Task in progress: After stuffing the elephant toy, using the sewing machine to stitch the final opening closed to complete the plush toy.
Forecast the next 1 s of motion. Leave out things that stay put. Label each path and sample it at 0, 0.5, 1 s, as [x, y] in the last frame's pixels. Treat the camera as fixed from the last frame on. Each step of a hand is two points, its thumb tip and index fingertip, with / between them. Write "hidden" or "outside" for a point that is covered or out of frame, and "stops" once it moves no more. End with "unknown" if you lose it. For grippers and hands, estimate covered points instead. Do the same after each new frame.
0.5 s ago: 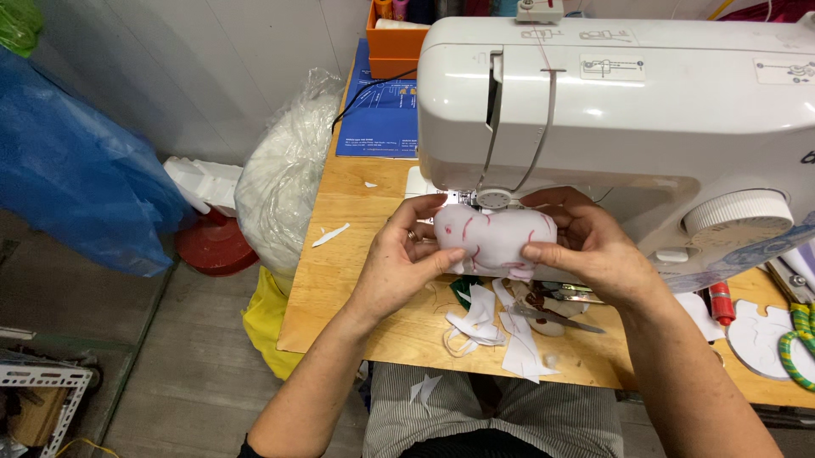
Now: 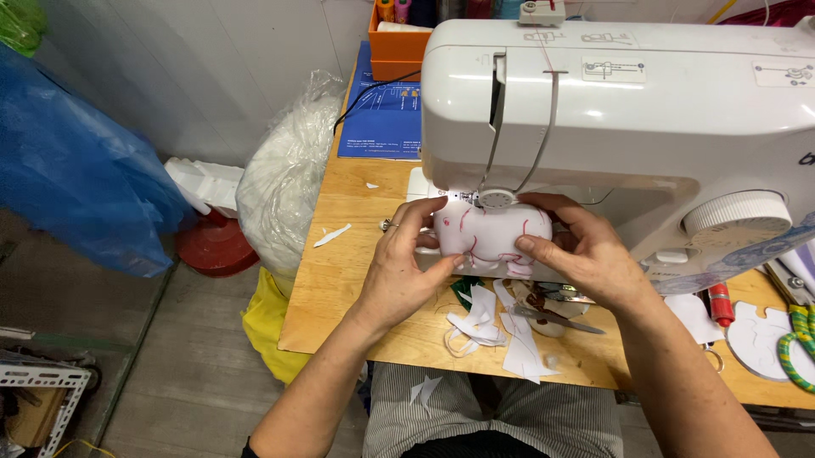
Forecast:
left hand: [462, 265]/[445, 208] [456, 257]/[441, 215] [420, 308]/[421, 296]
right hand: [520, 249]/[523, 207] [536, 263]/[547, 213] [576, 289]/[579, 280]

